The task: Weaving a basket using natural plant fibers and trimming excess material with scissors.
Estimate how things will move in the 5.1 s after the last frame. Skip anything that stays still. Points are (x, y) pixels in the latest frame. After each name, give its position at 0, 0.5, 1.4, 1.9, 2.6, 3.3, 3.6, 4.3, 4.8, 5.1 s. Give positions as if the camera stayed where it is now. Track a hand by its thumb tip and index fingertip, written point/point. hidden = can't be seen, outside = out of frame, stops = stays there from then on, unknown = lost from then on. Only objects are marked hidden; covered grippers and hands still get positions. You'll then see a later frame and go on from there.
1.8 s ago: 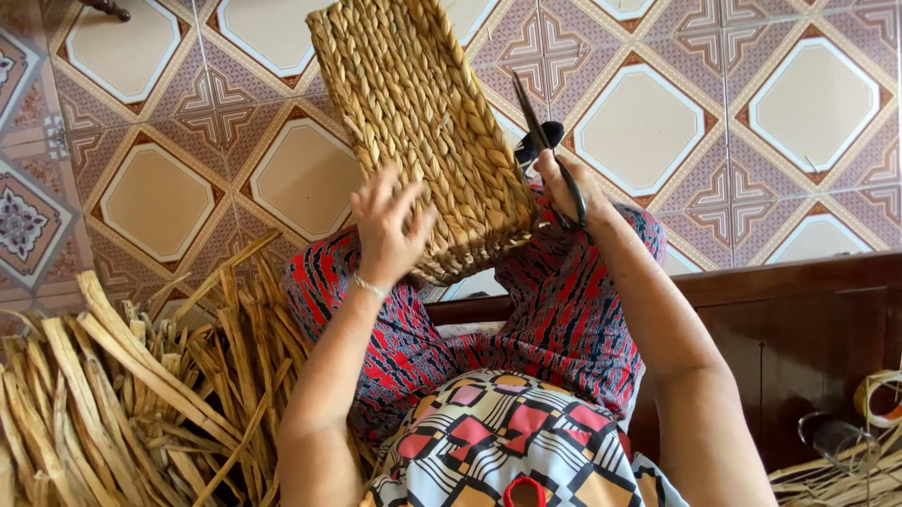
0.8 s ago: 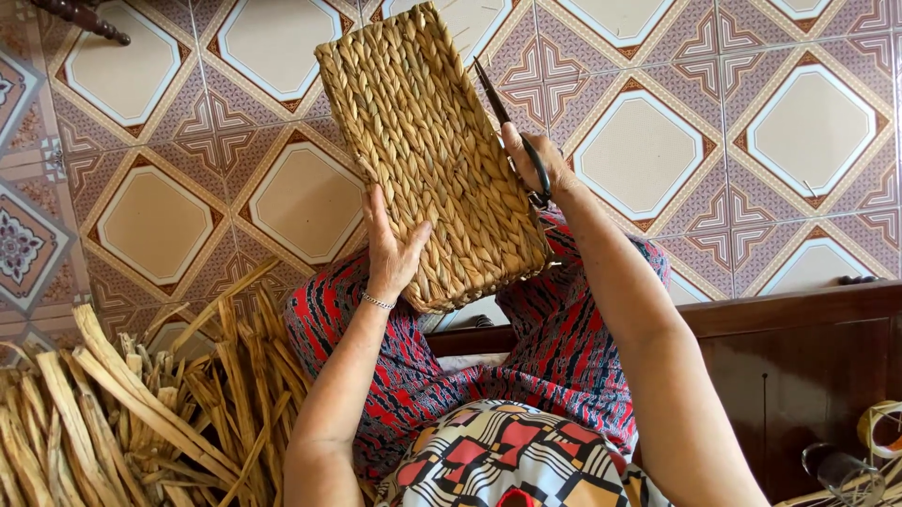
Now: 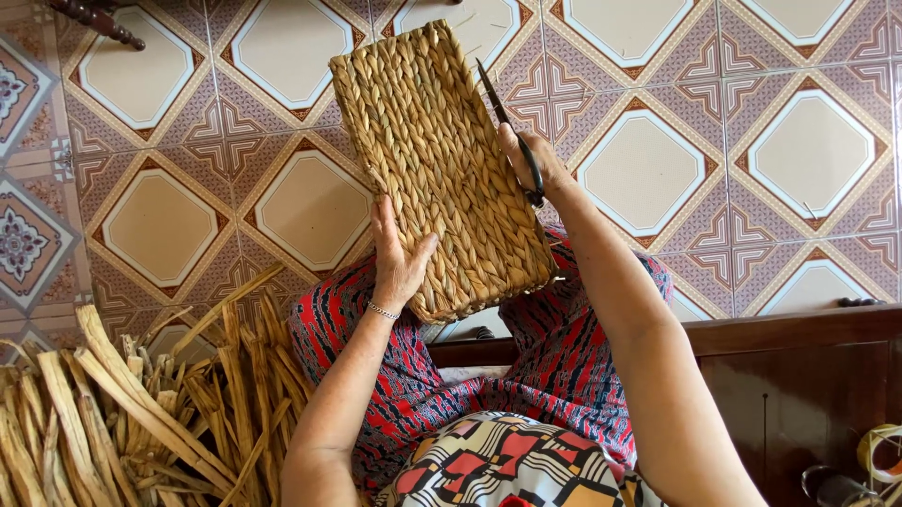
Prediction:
woven rectangular basket: (443, 170) (442, 170) (440, 167) (441, 170) (444, 152) (447, 157) (449, 155) (444, 156) (437, 160) (436, 165)
black scissors: (514, 138) (511, 121) (506, 103) (484, 70) (498, 57) (488, 56) (485, 45) (494, 70) (435, 189) (431, 195)
left hand: (434, 236)/(382, 196) (433, 236)/(381, 196) (428, 235)/(376, 196) (430, 239)/(377, 198) (389, 168)/(367, 149) (377, 161)/(370, 161) (379, 163)/(372, 164) (376, 162)/(374, 165) (383, 161)/(378, 168) (363, 152)/(367, 162)
right hand: (500, 129)/(512, 158) (506, 111)/(502, 137) (491, 96)/(502, 116) (476, 61)/(488, 104) (492, 47)/(498, 82) (478, 49)/(495, 81) (477, 41)/(496, 82) (491, 95)/(514, 56) (449, 216)/(456, 169) (436, 221)/(444, 168)

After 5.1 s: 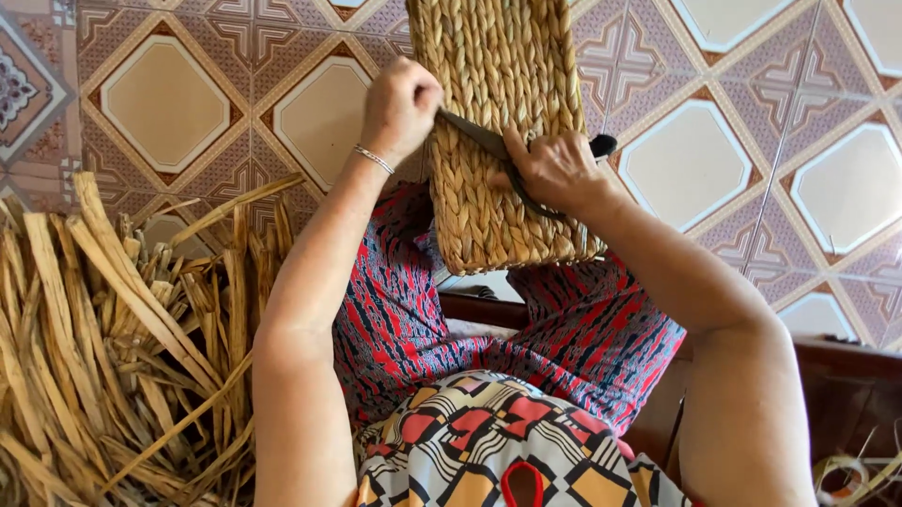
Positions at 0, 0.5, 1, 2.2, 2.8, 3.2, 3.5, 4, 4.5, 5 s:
woven rectangular basket: (505, 120) (540, 150) (516, 136) (523, 203) (515, 201) (515, 200) (533, 200) stops
black scissors: (505, 152) (766, 238) (743, 407) (732, 377) stops
left hand: (428, 83)/(430, 96) (576, 258)/(581, 197) (604, 246)/(602, 220) (424, 136)/(413, 154) (577, 167)/(600, 161) (574, 176)/(591, 170) (478, 143)/(486, 138) (465, 167)/(487, 164) (458, 180)/(468, 161) (478, 168)/(478, 171)
right hand: (490, 181)/(512, 125) (723, 232)/(764, 213) (711, 403)/(754, 414) (705, 259)/(729, 246) (603, 219)/(612, 194) (610, 228)/(594, 192) (600, 223)/(599, 191) (504, 213)/(492, 179) (506, 212)/(479, 183) (512, 212)/(498, 183)

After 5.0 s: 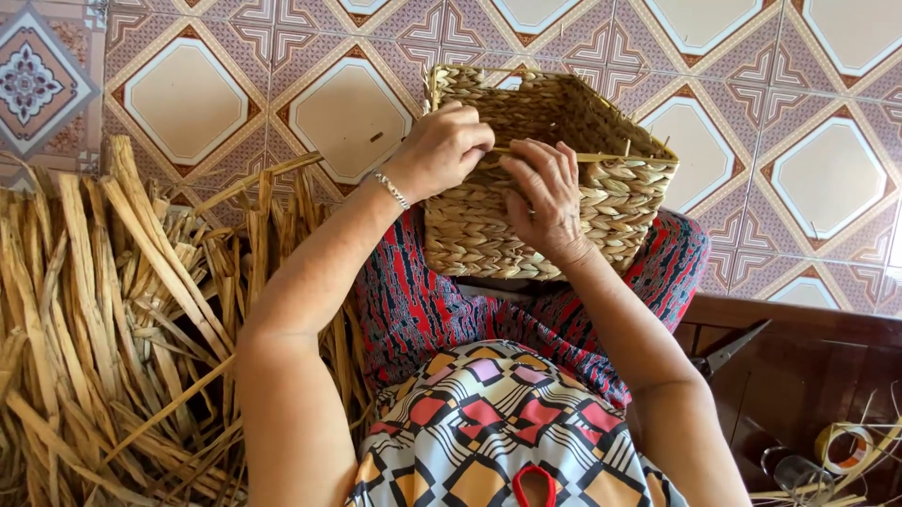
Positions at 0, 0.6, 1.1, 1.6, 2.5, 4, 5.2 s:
woven rectangular basket: (543, 175) (568, 178) (567, 164) (511, 178) (537, 186) (510, 193) (509, 194)
left hand: (483, 146)/(483, 149) (422, 115)/(420, 105) (516, 122)/(483, 105) (513, 145)/(469, 142) (522, 106)/(516, 106) (591, 164)/(624, 155) (564, 162)/(582, 148)
right hand: (516, 191)/(503, 160) (568, 113)/(577, 134) (846, 97)/(799, 143) (704, 88)/(692, 108) (710, 165)/(742, 142) (668, 189)/(674, 168) (617, 184)/(611, 151)

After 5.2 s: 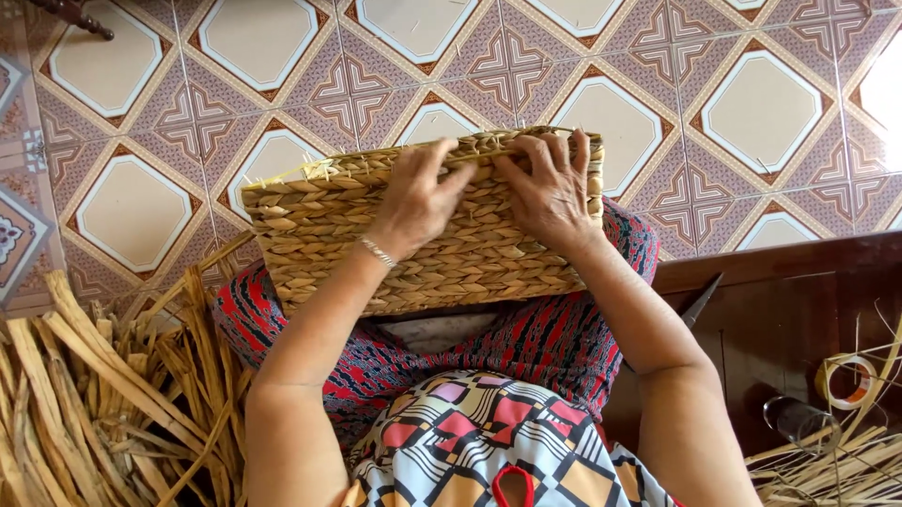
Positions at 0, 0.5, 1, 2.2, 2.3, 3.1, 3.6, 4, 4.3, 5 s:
woven rectangular basket: (423, 223) (437, 223) (436, 226) (456, 216) (458, 216) (459, 215) (463, 215) (454, 215) (465, 218) (461, 210)
left hand: (463, 179)/(471, 164) (449, 160)/(451, 157) (422, 160)/(423, 157) (391, 184)/(396, 173) (390, 187)/(396, 176) (344, 183)/(357, 177) (352, 191)/(358, 171) (291, 179)/(278, 160) (328, 176)/(328, 174) (320, 196)/(313, 172)
right hand: (516, 185)/(497, 159) (494, 190)/(480, 170) (495, 192)/(478, 170) (422, 187)/(404, 166) (424, 188)/(405, 166) (396, 194)/(373, 176) (396, 197)/(376, 174) (398, 183)/(384, 150) (364, 186)/(343, 170) (339, 167)/(333, 162)

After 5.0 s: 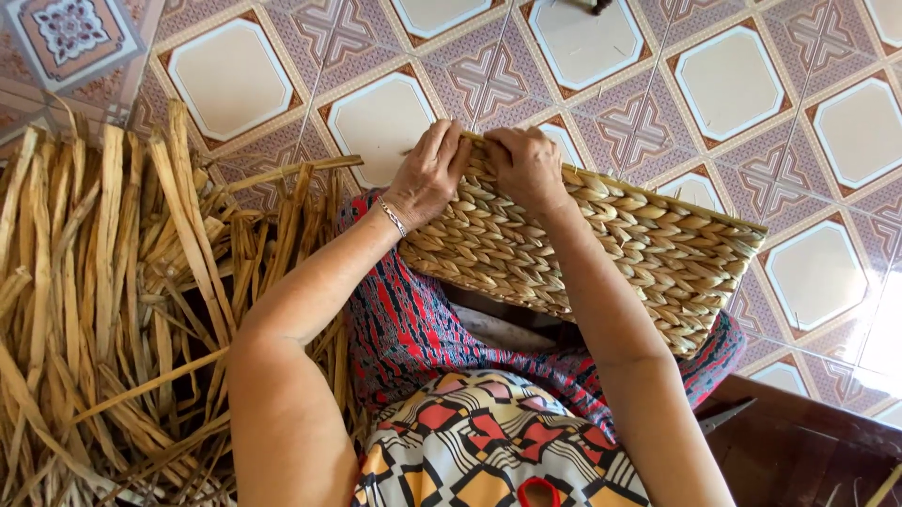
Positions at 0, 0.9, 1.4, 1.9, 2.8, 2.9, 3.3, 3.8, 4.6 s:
woven rectangular basket: (578, 242) (531, 178) (546, 193) (539, 216) (557, 222) (558, 223) (549, 221) (542, 219) (562, 235)
left hand: (453, 159)/(464, 136) (367, 108)/(361, 92) (452, 204)/(428, 169) (456, 248)/(428, 241) (619, 232)/(637, 223) (611, 235)/(638, 223) (606, 222)/(615, 214) (630, 217)/(623, 221) (516, 176)/(520, 179)
right hand: (493, 145)/(488, 137) (605, 140)/(603, 138) (685, 188)/(689, 176) (664, 241)/(680, 224) (644, 266)/(648, 235) (640, 271)/(648, 237) (634, 268)/(640, 236) (645, 266)/(649, 244) (560, 236)/(557, 220)

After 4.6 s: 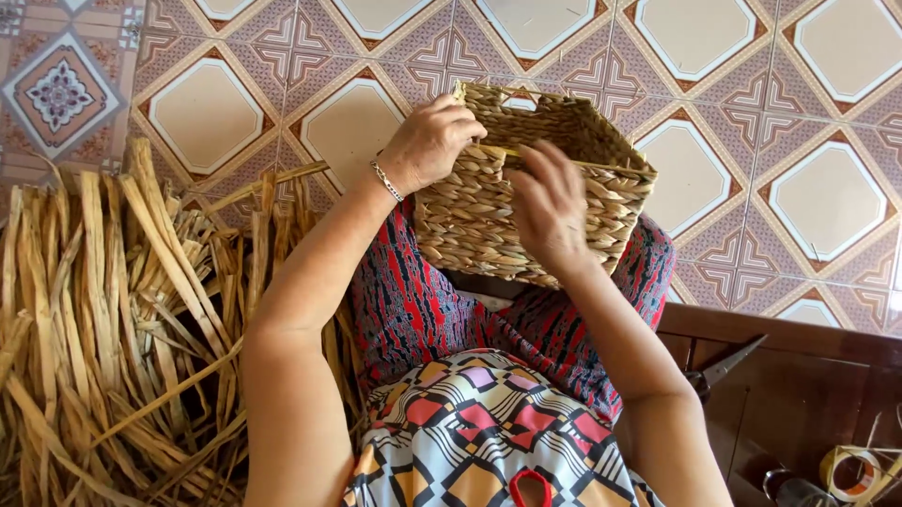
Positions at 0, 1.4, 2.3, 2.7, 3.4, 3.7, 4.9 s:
woven rectangular basket: (528, 186) (532, 182) (563, 179) (517, 173) (499, 190) (529, 194) (522, 204)
left hand: (474, 136)/(478, 137) (470, 133)/(468, 137) (389, 136)/(391, 128) (360, 109)/(358, 104) (368, 147)/(363, 150) (411, 125)/(397, 92) (616, 184)/(648, 170)
right hand: (524, 187)/(515, 170) (501, 174)/(496, 145) (557, 100)/(564, 124) (765, 84)/(741, 124) (681, 128)/(665, 136) (728, 151)/(714, 138) (673, 206)/(684, 185)

